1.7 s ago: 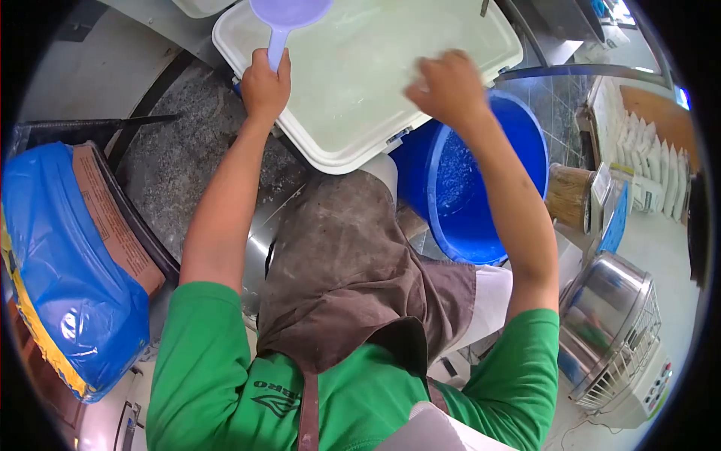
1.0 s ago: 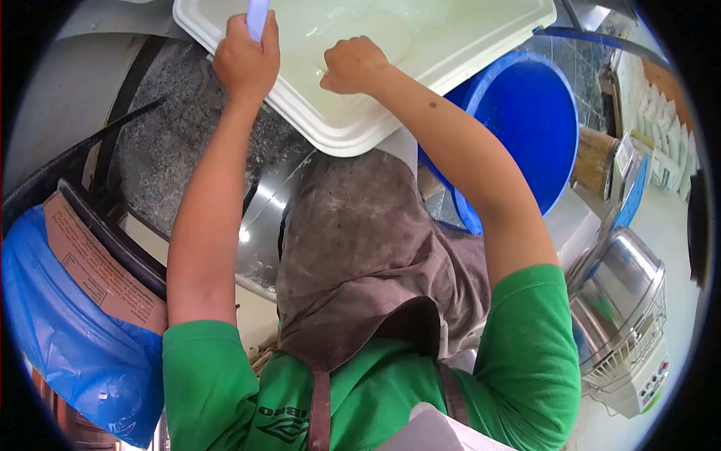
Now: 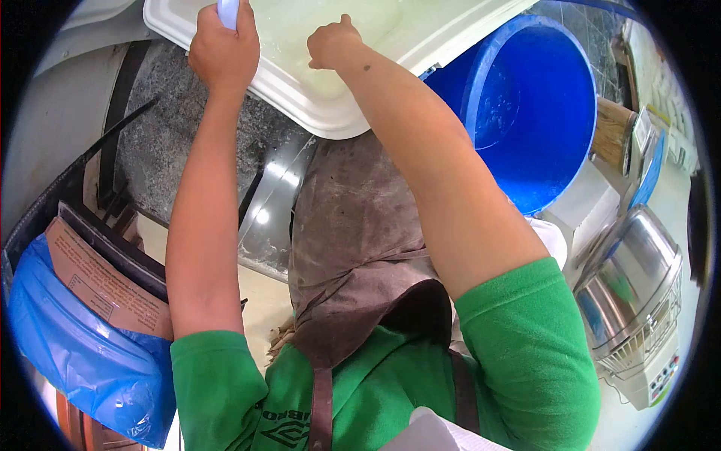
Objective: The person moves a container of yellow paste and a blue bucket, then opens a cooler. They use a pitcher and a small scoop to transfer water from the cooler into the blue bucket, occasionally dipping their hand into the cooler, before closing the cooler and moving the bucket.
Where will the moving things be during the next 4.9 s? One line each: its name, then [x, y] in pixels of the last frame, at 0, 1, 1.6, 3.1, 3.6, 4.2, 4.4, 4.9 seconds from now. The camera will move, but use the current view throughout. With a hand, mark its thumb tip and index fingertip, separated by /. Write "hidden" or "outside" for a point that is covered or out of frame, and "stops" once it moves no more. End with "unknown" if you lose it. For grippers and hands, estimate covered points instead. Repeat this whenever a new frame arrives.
purple plastic scoop: [229, 9] [231, 12] [234, 2] outside hidden hidden hidden [352, 4]
clear plastic measuring pitcher: [363, 25] [363, 23] [362, 20] [570, 13] [582, 48] [574, 45] [573, 57] [576, 53]
left hand: outside/[229, 9] outside/[229, 9] outside/[227, 9] outside/[236, 9] outside unknown
right hand: [323, 60]/[327, 57] [321, 62]/[326, 53] [320, 55]/[323, 46] [632, 69]/[611, 69] [621, 96]/[595, 109] [615, 92]/[584, 99] [617, 94]/[585, 98] [621, 94]/[595, 112]

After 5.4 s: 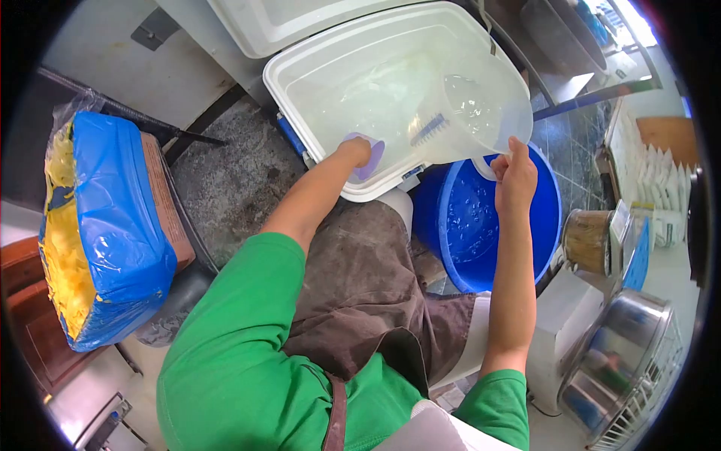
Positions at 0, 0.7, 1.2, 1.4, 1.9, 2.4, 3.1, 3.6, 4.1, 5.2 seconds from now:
purple plastic scoop: [366, 157] [365, 159] [390, 93] [397, 52] outside [497, 15] [519, 30] [537, 60] [437, 13] [365, 160]
clear plastic measuring pitcher: [471, 115] [476, 113] [481, 117] [483, 121] [482, 117] [479, 116] [485, 115] [483, 123] [482, 117] [475, 114]
left hand: [359, 155]/[357, 153] [357, 148]/[351, 149] [376, 102]/[375, 116] [375, 65]/[376, 78] [419, 11]/[402, 18] [457, 40]/[439, 29] [477, 58]/[469, 35] [483, 95]/[494, 66] [412, 70]/[406, 44] [354, 156]/[355, 154]

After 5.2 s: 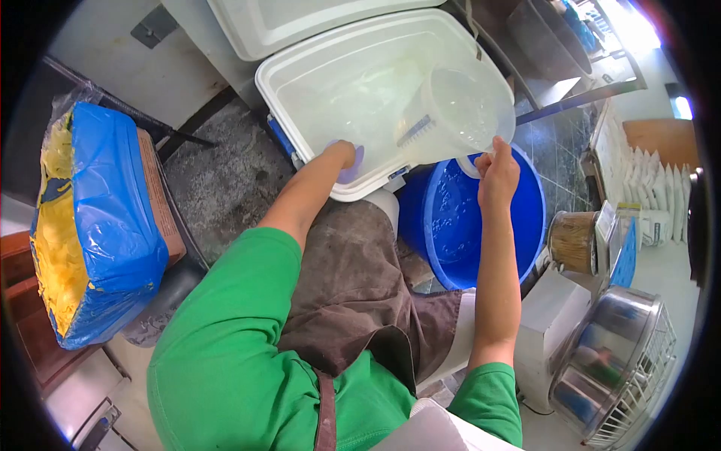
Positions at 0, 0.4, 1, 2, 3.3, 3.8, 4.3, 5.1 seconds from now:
purple plastic scoop: [351, 162] [368, 106] [447, 6] [507, 36] [476, 13] [336, 56] [328, 61] [325, 62]
clear plastic measuring pitcher: [458, 115] [465, 116] [464, 119] [467, 116] [464, 115] [465, 118] [474, 121] [488, 239]
left hand: [341, 158]/[342, 156] [358, 112]/[350, 128] [416, 31]/[388, 20] [477, 49]/[458, 26] [449, 22]/[418, 23] [319, 88]/[303, 96] [322, 93]/[307, 103] [320, 96]/[304, 107]
right hand: [497, 135]/[488, 150] [498, 136]/[488, 154] [497, 135]/[483, 151] [496, 134]/[484, 153] [496, 134]/[485, 150] [494, 136]/[488, 158] [510, 142]/[502, 156] [506, 219]/[512, 237]

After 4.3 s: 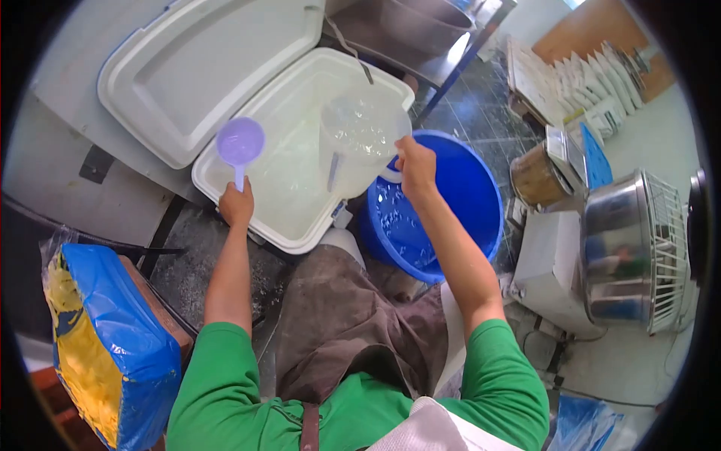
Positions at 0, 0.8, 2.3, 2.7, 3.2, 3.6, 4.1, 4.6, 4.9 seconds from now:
purple plastic scoop: [240, 144] [238, 147] [236, 152] [232, 152] [231, 167] [235, 176] stops
clear plastic measuring pitcher: [363, 138] [441, 223] [382, 146] [296, 161] [301, 187] [306, 191] stops
right hand: [401, 136]/[400, 152] [446, 198]/[461, 210] [402, 155]/[417, 159] [286, 192]/[292, 188] [282, 214]/[286, 211] [290, 216]/[293, 212] stops

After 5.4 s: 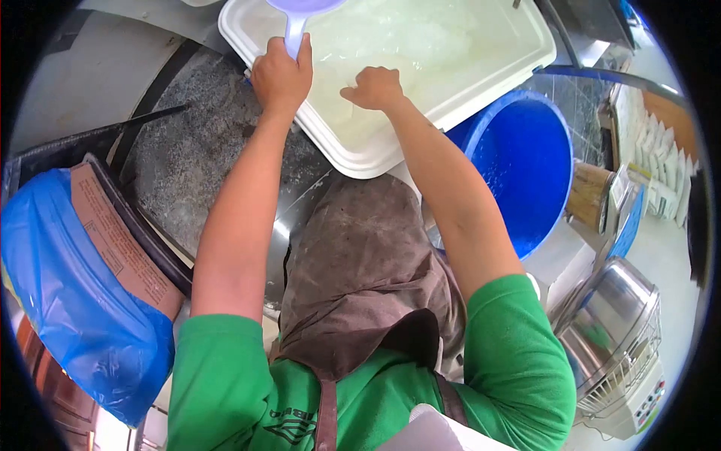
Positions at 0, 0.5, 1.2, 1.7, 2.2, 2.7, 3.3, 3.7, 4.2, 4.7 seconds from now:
purple plastic scoop: [302, 7] outside outside outside hidden [649, 141] [411, 46] [364, 122] [353, 108] [378, 53]
clear plastic measuring pitcher: [377, 74] [401, 51] [539, 119] [540, 120] [537, 118] [532, 135] [536, 128] [528, 107] [522, 102] [534, 110]
left hand: [310, 36]/[287, 50] [302, 31]/[284, 41] [320, 37]/[295, 46] [359, 8]/[333, 32] [608, 123]/[554, 56] [555, 168]/[554, 136] [374, 55]/[366, 39] [343, 120]/[346, 116] [350, 112]/[348, 110] [370, 55]/[367, 73]
right hand: [349, 91]/[364, 89] [422, 58]/[418, 71] [572, 152]/[559, 170] [569, 149]/[550, 170] [569, 147]/[544, 161] [568, 148]/[547, 168] [573, 153]/[555, 176] [568, 149]/[552, 172] stops

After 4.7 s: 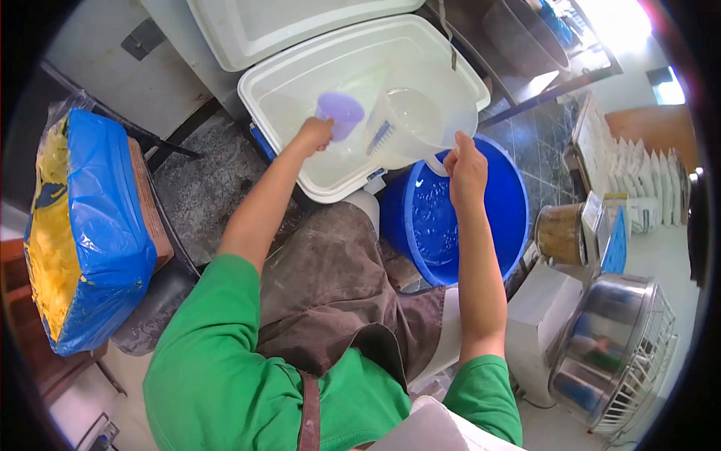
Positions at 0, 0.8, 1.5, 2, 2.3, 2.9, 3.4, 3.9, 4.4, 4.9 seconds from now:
purple plastic scoop: [339, 115] [403, 19] [415, 25] [424, 27] [427, 30] [419, 28] [425, 31] [421, 29] [329, 50] [312, 90]
clear plastic measuring pitcher: [422, 113] [417, 113] [417, 118] [418, 121] [417, 121] [415, 117] [414, 118] [414, 119] [408, 119] [408, 119]
left hand: [334, 116]/[332, 130] [371, 32]/[355, 31] [381, 57]/[370, 38] [388, 64]/[375, 46] [389, 64]/[375, 46] [385, 57]/[367, 48] [383, 59]/[370, 48] [383, 57]/[373, 44] [311, 67]/[297, 56] [304, 119]/[295, 110]

